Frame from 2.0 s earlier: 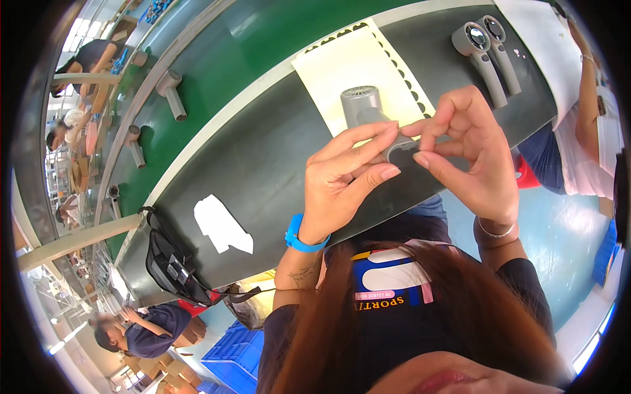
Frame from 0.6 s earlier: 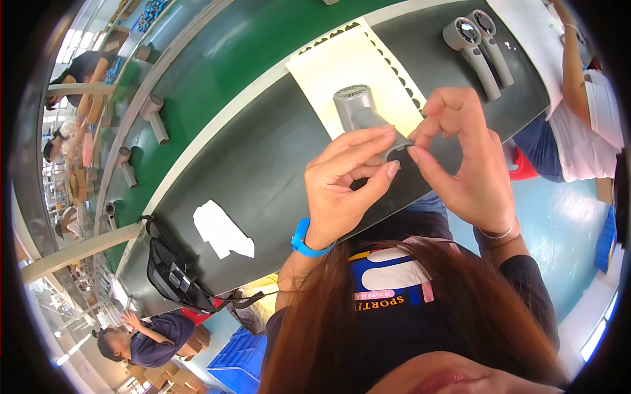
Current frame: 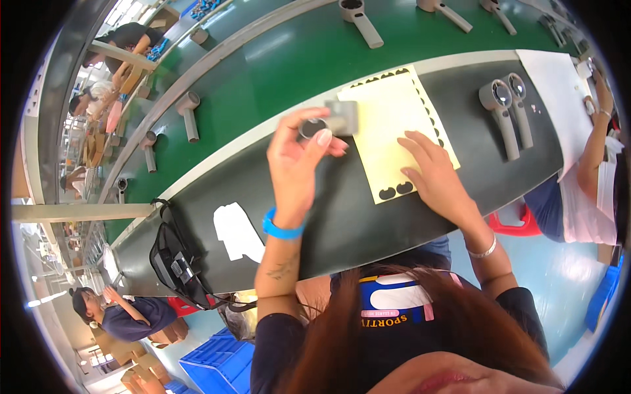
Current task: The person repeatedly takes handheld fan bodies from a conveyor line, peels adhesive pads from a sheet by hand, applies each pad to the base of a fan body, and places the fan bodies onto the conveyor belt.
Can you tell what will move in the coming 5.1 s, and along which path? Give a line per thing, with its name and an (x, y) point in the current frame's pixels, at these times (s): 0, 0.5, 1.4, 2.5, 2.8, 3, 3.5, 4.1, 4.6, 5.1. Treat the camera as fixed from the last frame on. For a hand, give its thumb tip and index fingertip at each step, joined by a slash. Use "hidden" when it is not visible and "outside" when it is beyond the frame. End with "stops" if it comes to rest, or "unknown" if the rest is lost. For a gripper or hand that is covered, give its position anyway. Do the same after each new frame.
gray handheld fan body: (330, 121) outside (218, 8) (161, 62) (218, 53) (236, 53) (259, 82) stops
gray handheld fan body: (360, 20) (360, 20) (360, 20) (360, 20) (360, 20) (360, 20) (296, 45) (389, 142) (393, 142) (405, 162)
black adhesive pad: (313, 128) (299, 63) (285, 53) (258, 54) (262, 75) hidden hidden hidden hidden hidden
black adhesive pad: (404, 188) (404, 188) (404, 188) (404, 188) (404, 188) (404, 188) (404, 188) (416, 187) (418, 185) (449, 196)
left hand: (324, 132)/(320, 112) (318, 59)/(305, 49) (296, 53)/(286, 41) (279, 57)/(255, 35) (269, 73)/(264, 63) (267, 82)/(268, 75) (294, 57)/(287, 68) (393, 159)/(401, 122) (394, 158)/(383, 128) (404, 200)/(406, 167)

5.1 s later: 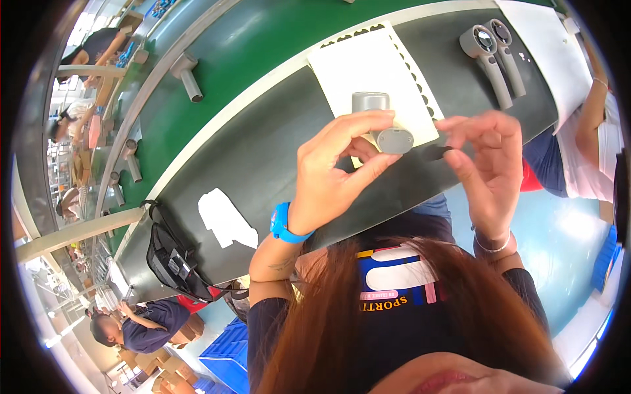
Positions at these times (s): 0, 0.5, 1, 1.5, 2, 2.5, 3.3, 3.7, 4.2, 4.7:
gray handheld fan body: (380, 118) (381, 126) (382, 124) (383, 123) (388, 119) (374, 118) (167, 54) (184, 84) stops
gray handheld fan body: outside outside outside outside outside outside outside outside (247, 26) (347, 109)
black adhesive pad: (437, 153) (411, 159) (411, 157) (413, 158) (418, 157) (407, 156) (208, 60) hidden hidden hidden
black adhesive pad: hidden hidden hidden hidden hidden hidden (358, 152) (365, 156) (395, 130) (409, 129)
left hand: (388, 161)/(385, 124) (394, 173)/(396, 137) (395, 169)/(401, 138) (395, 168)/(400, 139) (403, 166)/(406, 139) (391, 166)/(393, 138) (218, 57)/(212, 51) (223, 49)/(214, 29) (236, 16)/(216, 8) (384, 144)/(359, 94)
right hand: (450, 154)/(467, 123) (428, 159)/(447, 118) (429, 158)/(449, 118) (431, 158)/(448, 118) (438, 155)/(452, 111) (432, 149)/(440, 107) (371, 154)/(370, 145) (381, 158)/(379, 149) (412, 136)/(411, 127) (433, 122)/(447, 81)

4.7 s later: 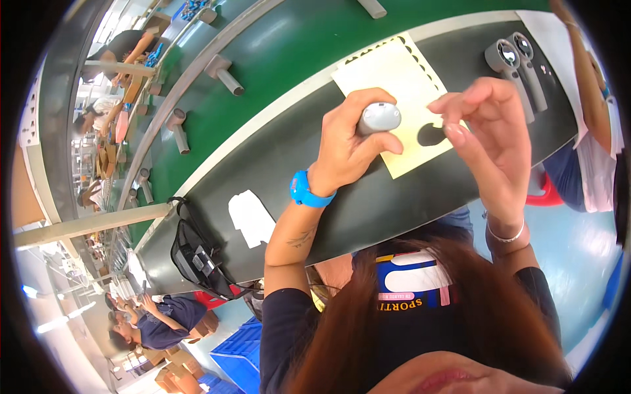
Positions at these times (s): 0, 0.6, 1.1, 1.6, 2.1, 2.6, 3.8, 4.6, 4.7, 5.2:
gray handheld fan body: (376, 118) (368, 151) (368, 150) (370, 148) (369, 148) (371, 147) (362, 145) (221, 112) (213, 88) (212, 100)
nearly empty yellow backing sheet: (391, 97) (391, 97) (391, 97) (391, 97) (391, 97) (391, 97) (370, 95) (355, 100) (355, 103) (352, 109)
black adhesive pad: (431, 135) (395, 177) (395, 178) (394, 177) (394, 178) (395, 177) (376, 171) (257, 115) (251, 95) hidden
left hand: (408, 150)/(387, 104) (405, 218)/(396, 158) (403, 221)/(395, 159) (408, 212)/(398, 158) (407, 211)/(397, 158) (407, 208)/(397, 159) (383, 168)/(388, 160) (267, 106)/(258, 110) (259, 91)/(249, 93) (305, 88)/(285, 66)
right hand: (452, 130)/(465, 92) (417, 175)/(424, 149) (411, 173)/(423, 146) (411, 173)/(423, 145) (411, 173)/(424, 143) (411, 172)/(424, 146) (428, 101)/(428, 73) (344, 76)/(337, 60) (347, 86)/(337, 68) (348, 69)/(337, 38)

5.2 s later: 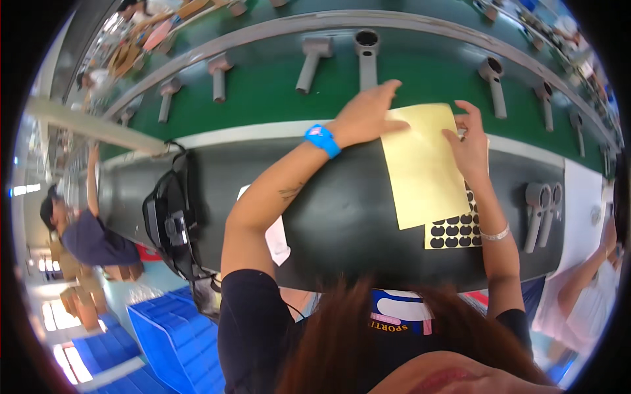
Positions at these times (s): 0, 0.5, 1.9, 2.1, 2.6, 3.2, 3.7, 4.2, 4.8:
gray handheld fan body: (367, 57) (383, 54) (363, 194) (379, 177) (390, 195) (408, 174) (399, 183) stops
nearly empty yellow backing sheet: (424, 164) (146, 292) hidden hidden hidden hidden hidden hidden hidden
yellow sheet full of black adhesive pads: (454, 209) (454, 209) (433, 202) (417, 206) stops
black adhesive pad: hidden hidden hidden hidden (447, 156) (486, 178) (457, 218) (444, 216) (447, 214)
left hand: (406, 122)/(400, 88) (162, 324)/(158, 324) (404, 161)/(412, 160) (412, 141)/(422, 143) (414, 154)/(422, 147) (436, 182)/(434, 144) (418, 211)/(433, 196) (427, 225)/(442, 193) (430, 227)/(444, 191)
right hand: (446, 132)/(458, 103) (360, 112)/(360, 90) (442, 204)/(464, 178) (445, 173)/(453, 160) (442, 158)/(446, 153) (496, 179)/(503, 172) (465, 222)/(480, 201) (456, 223)/(478, 202) (459, 220)/(481, 202)

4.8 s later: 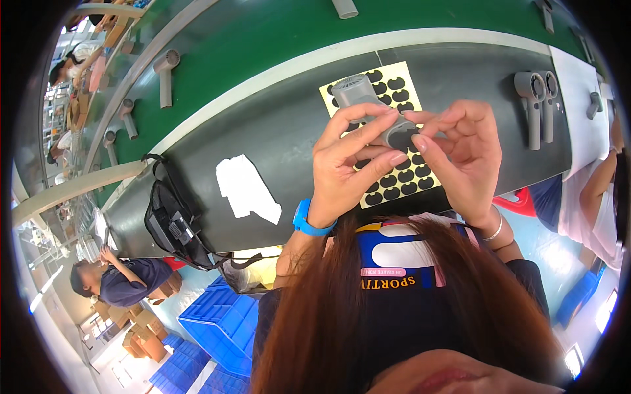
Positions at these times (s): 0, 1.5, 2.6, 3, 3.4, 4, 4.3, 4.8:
gray handheld fan body: (367, 108) (378, 103) (367, 107) (371, 107) (341, 116) outside outside outside
gray handheld fan body: (344, 7) (344, 7) (344, 7) (344, 7) (344, 7) (344, 7) (344, 7) (174, 129)
black adhesive pad: (402, 140) (409, 138) (405, 140) (407, 141) (359, 139) (335, 12) hidden hidden
left hand: (394, 156)/(393, 114) (400, 144)/(401, 117) (395, 146)/(394, 119) (398, 146)/(398, 120) (348, 139)/(358, 115) (343, 14)/(341, 7) (320, 8)/outside (222, 67)/(198, 65)
right hand: (420, 142)/(440, 115) (421, 133)/(438, 105) (419, 137)/(447, 110) (421, 136)/(445, 111) (405, 130)/(400, 94) (387, 119)/(382, 106) (393, 124)/(387, 114) (394, 137)/(388, 126)

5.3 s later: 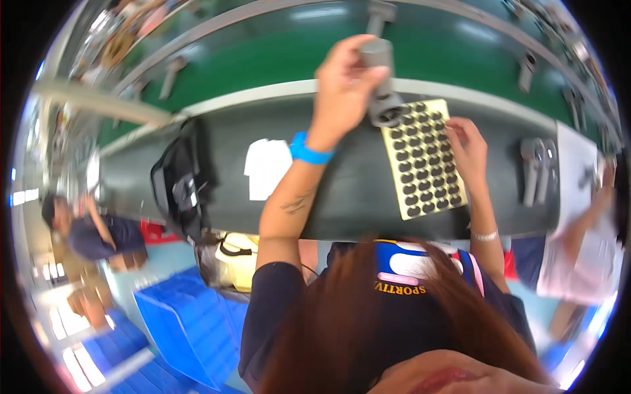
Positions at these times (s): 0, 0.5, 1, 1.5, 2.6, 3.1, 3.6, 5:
gray handheld fan body: (382, 84) (413, 93) (407, 93) (419, 122) (420, 126) (421, 124) (421, 124) (430, 39)
black adhesive pad: hidden (442, 114) (447, 118) (449, 135) (445, 141) (446, 141) (445, 143) (425, 66)
left hand: (383, 70)/(374, 40) (427, 79)/(421, 55) (421, 82)/(413, 57) (428, 145)/(435, 115) (431, 152)/(443, 127) (433, 150)/(442, 128) (434, 148)/(445, 127) (419, 77)/(419, 59)
right hand: (450, 130)/(449, 123) (439, 114)/(443, 110) (442, 118)/(445, 113) (459, 138)/(473, 114) (455, 145)/(474, 123) (456, 144)/(474, 123) (457, 145)/(473, 122) (441, 57)/(427, 37)

